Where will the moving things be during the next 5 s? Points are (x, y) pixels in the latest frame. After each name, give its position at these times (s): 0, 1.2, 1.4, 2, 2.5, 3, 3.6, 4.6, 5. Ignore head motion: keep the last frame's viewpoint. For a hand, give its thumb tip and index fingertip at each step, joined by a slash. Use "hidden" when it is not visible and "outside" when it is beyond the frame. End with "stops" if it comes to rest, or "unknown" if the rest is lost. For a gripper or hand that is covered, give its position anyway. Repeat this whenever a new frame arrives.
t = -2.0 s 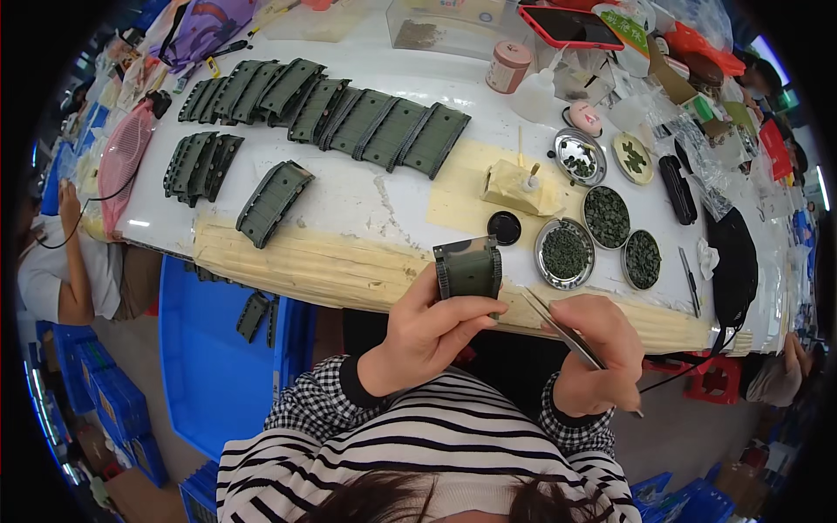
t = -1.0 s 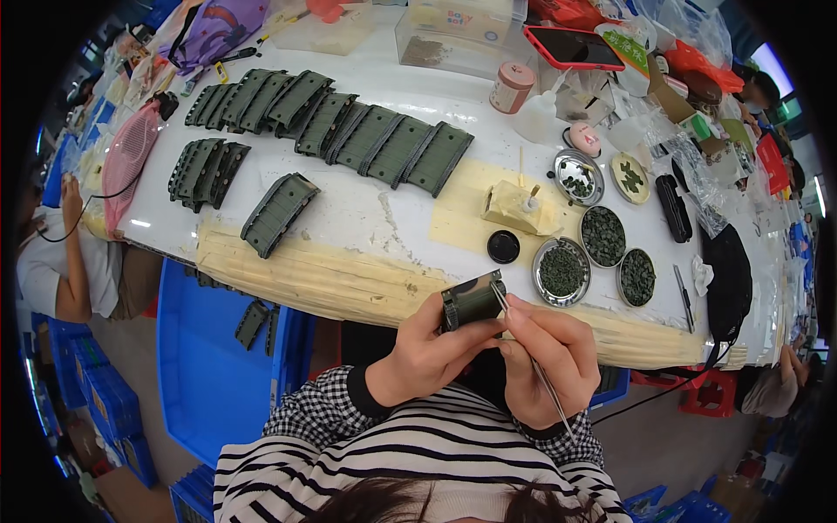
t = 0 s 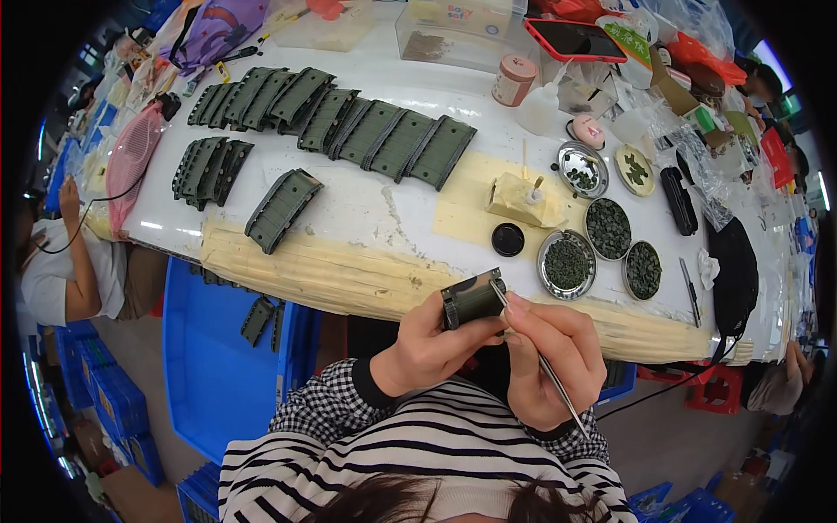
green camouflage model tank hull: (472, 298) (464, 274) (467, 277) (474, 278) (483, 297) (484, 301) (485, 304) (484, 309) (497, 315)
metal tweezers: (541, 360) (570, 357) (578, 389) (519, 384) (540, 345) (532, 350) (565, 346) (534, 357) (538, 385)
left hand: (492, 336)/(503, 314) (485, 324)/(494, 310) (474, 304)/(491, 305) (475, 311)/(488, 313) (485, 321)/(432, 231) (488, 322)/(453, 239) (481, 326)/(446, 238) (481, 329)/(457, 240) (495, 336)/(502, 264)
right hand: (501, 333)/(511, 306) (537, 352)/(542, 311) (546, 347)/(532, 308) (492, 317)/(499, 306) (531, 277)/(538, 265) (527, 290)/(531, 270) (526, 288)/(529, 272) (529, 303)/(534, 284) (521, 316)/(530, 297)

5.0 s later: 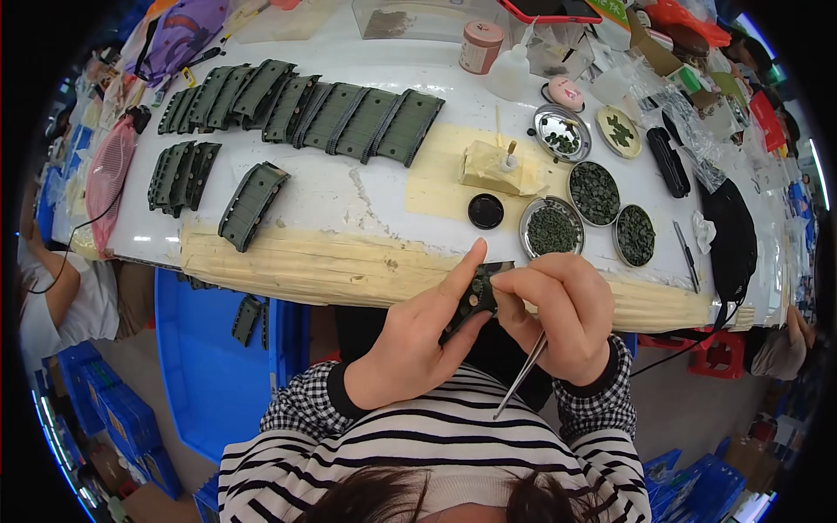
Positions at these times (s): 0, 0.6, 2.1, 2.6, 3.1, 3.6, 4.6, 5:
green camouflage model tank hull: (479, 293) (484, 293) (486, 293) (490, 294) (490, 299) (455, 281) stops
metal tweezers: (527, 366) (528, 361) (505, 363) (552, 355) (551, 359) (671, 254) (643, 241) (638, 239)
left hand: (480, 315)/(478, 238) (472, 317)/(482, 244) (474, 317)/(478, 243) (480, 316)/(486, 242) (480, 318)/(489, 246) (462, 303)/(461, 256) (464, 298)/(459, 249) (463, 299)/(458, 250)
right hand: (503, 292)/(510, 271) (506, 302)/(506, 269) (516, 307)/(501, 269) (504, 291)/(510, 270) (501, 295)/(505, 274) (654, 233)/(658, 229) (643, 242)/(648, 235) (641, 240)/(648, 232)

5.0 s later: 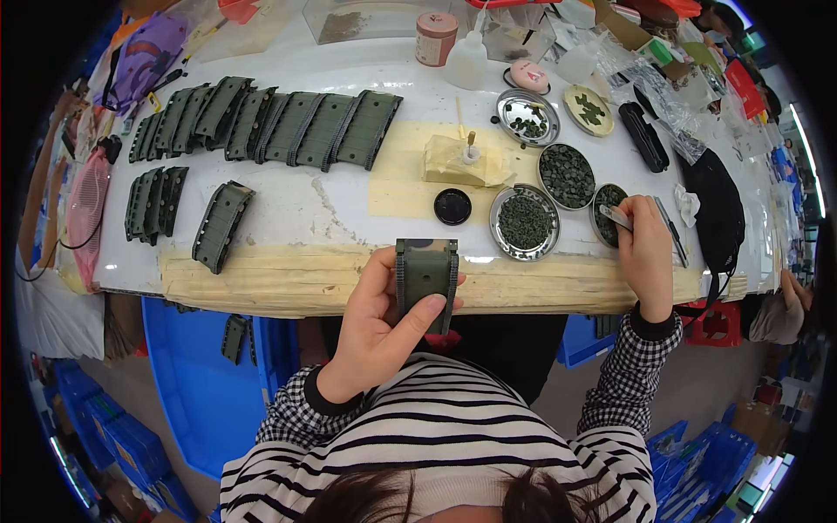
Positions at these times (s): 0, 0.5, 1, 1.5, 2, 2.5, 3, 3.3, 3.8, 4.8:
green camouflage model tank hull: (426, 281) (420, 306) (418, 313) (419, 282) (420, 265) (427, 275) (442, 278) stops
metal tweezers: (619, 218) (638, 224) (660, 237) (605, 303) (497, 373) (527, 332) (505, 331) (509, 329) (510, 329) (511, 343)
left hand: (436, 299)/(427, 249) (403, 297)/(454, 256) (401, 309)/(458, 264) (425, 288)/(413, 222) (431, 283)/(442, 285) (436, 293)/(404, 216) (448, 301)/(412, 233) (447, 301)/(404, 227) (450, 300)/(406, 224) (448, 299)/(415, 229)
right hand: (622, 220)/(628, 211) (635, 220)/(642, 216) (636, 217)/(640, 206) (534, 262)/(532, 242) (473, 314)/(450, 280) (490, 264)/(492, 242) (489, 266)/(482, 239) (489, 265)/(482, 238) (491, 271)/(483, 239) (478, 280)/(475, 248)

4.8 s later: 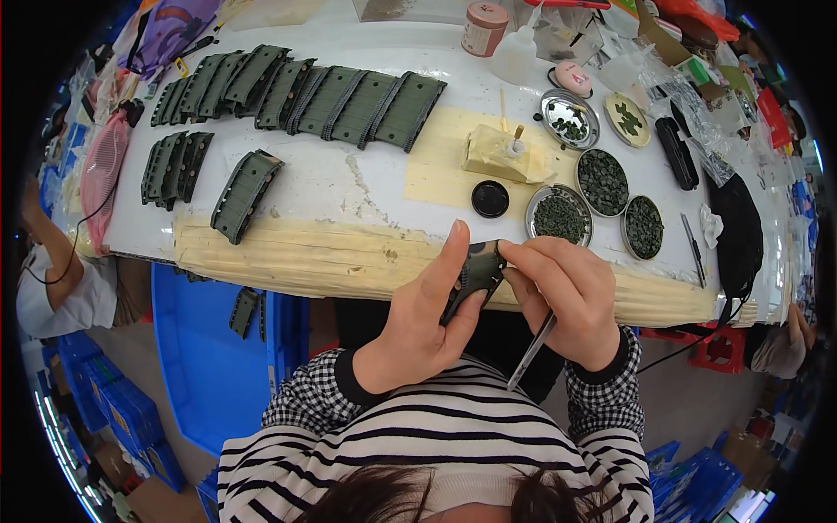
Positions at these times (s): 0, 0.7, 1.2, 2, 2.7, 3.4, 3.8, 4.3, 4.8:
green camouflage model tank hull: (475, 275) (471, 276) (476, 275) (478, 288) (471, 290) (466, 287) (461, 282) (449, 270) (457, 263)
metal tweezers: (538, 343) (550, 334) (552, 337) (532, 343) (662, 248) (608, 197) (618, 204) (642, 206) (615, 303)
left hand: (477, 292)/(457, 216) (474, 294)/(429, 211) (469, 296)/(421, 206) (473, 310)/(439, 199) (471, 305)/(429, 196) (469, 300)/(427, 195) (464, 295)/(419, 192) (455, 287)/(403, 197) (474, 284)/(491, 279)
right hand: (510, 275)/(512, 243) (505, 271)/(512, 243) (524, 275)/(520, 240) (536, 289)/(525, 254) (654, 225)/(660, 218) (613, 186)/(616, 180) (612, 188)/(624, 184) (619, 178)/(620, 162) (552, 252)/(554, 239)

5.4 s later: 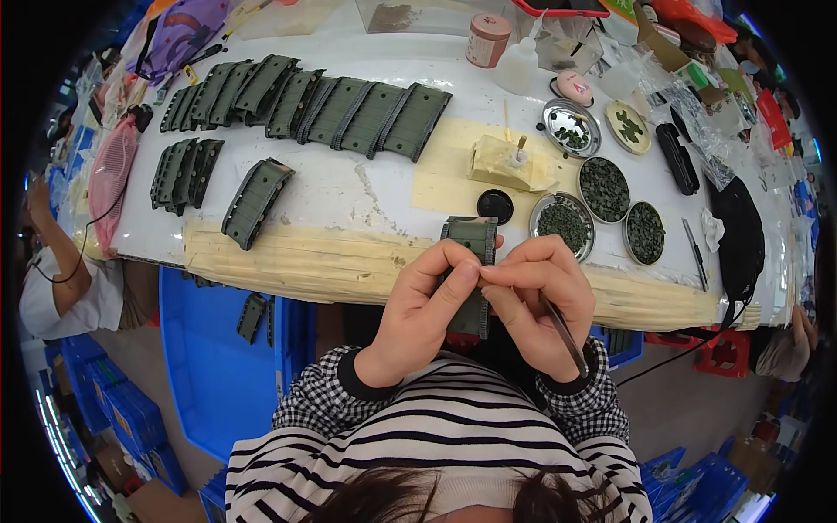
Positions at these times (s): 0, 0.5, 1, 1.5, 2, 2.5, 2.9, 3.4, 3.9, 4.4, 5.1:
green camouflage model tank hull: (468, 265) (462, 258) (465, 269) (475, 278) (472, 280) (471, 284) (454, 272) (455, 277) (431, 279) (434, 290) (442, 297)
metal tweezers: (558, 324) (534, 354) (559, 329) (530, 329) (523, 342) (537, 339) (565, 322) (544, 343) (551, 173) (624, 278) (596, 259)
thin glue needle with wooden handle: (521, 145) (521, 145) (521, 145) (521, 145) (521, 145) (521, 145) (521, 145) (521, 145) (521, 169) (521, 205) (489, 222)
left hand: (468, 266)/(480, 282) (466, 272)/(472, 283) (468, 286)/(450, 209) (474, 300)/(441, 229) (475, 298)/(439, 227) (469, 302)/(418, 232) (459, 291)/(392, 198) (461, 298)/(429, 206) (417, 241)/(462, 209) (420, 245)/(482, 223) (426, 252)/(489, 232)
right hand: (484, 292)/(489, 272) (488, 292)/(496, 274) (518, 266)/(529, 251) (522, 267)/(521, 240) (513, 281)/(510, 246) (506, 274)/(511, 251) (512, 281)/(514, 236) (492, 295)/(498, 251) (534, 151)/(536, 137) (548, 195)/(551, 181) (518, 208)/(516, 204)

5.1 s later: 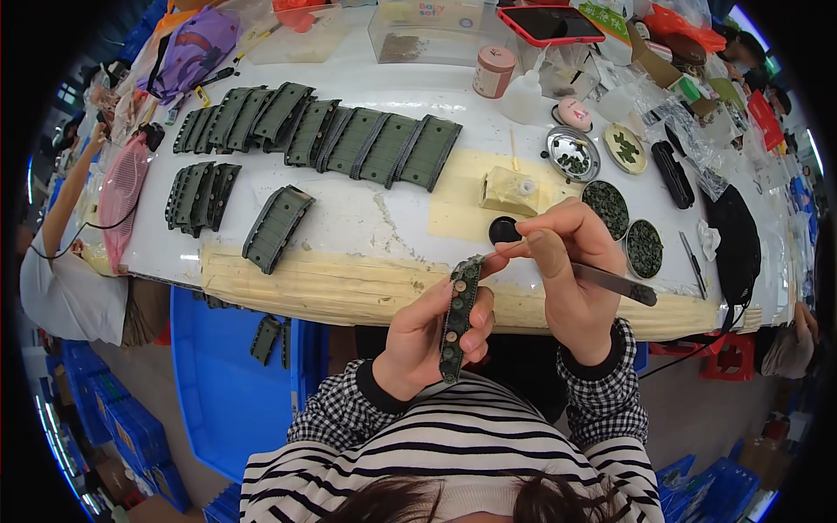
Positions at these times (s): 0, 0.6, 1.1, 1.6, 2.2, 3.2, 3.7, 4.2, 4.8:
green camouflage model tank hull: (459, 318) (440, 279) (467, 286) (461, 294) (468, 290) (464, 305) (369, 271) (276, 313) (241, 328)
metal tweezers: (599, 277) (581, 226) (595, 298) (578, 285) (572, 218) (541, 363) (596, 330) (599, 315) (585, 324)
thin glue needle with wooden handle: (504, 248) (543, 184) (506, 265) (495, 262) (537, 180) (525, 176) stops
left hand: (444, 276)/(500, 256) (396, 248)/(437, 213) (472, 302)/(436, 220) (477, 307)/(436, 224) (435, 283)/(474, 251) (433, 294)/(480, 267) (405, 291)/(360, 243) (295, 344)/(270, 271) (249, 333)/(228, 322)
right hand: (529, 235)/(526, 231) (555, 179)/(562, 174) (531, 241)/(527, 237) (517, 241)/(511, 239) (553, 170)/(557, 169) (503, 301)/(510, 277) (554, 275)/(560, 258) (561, 276)/(565, 264) (547, 285)/(546, 274)

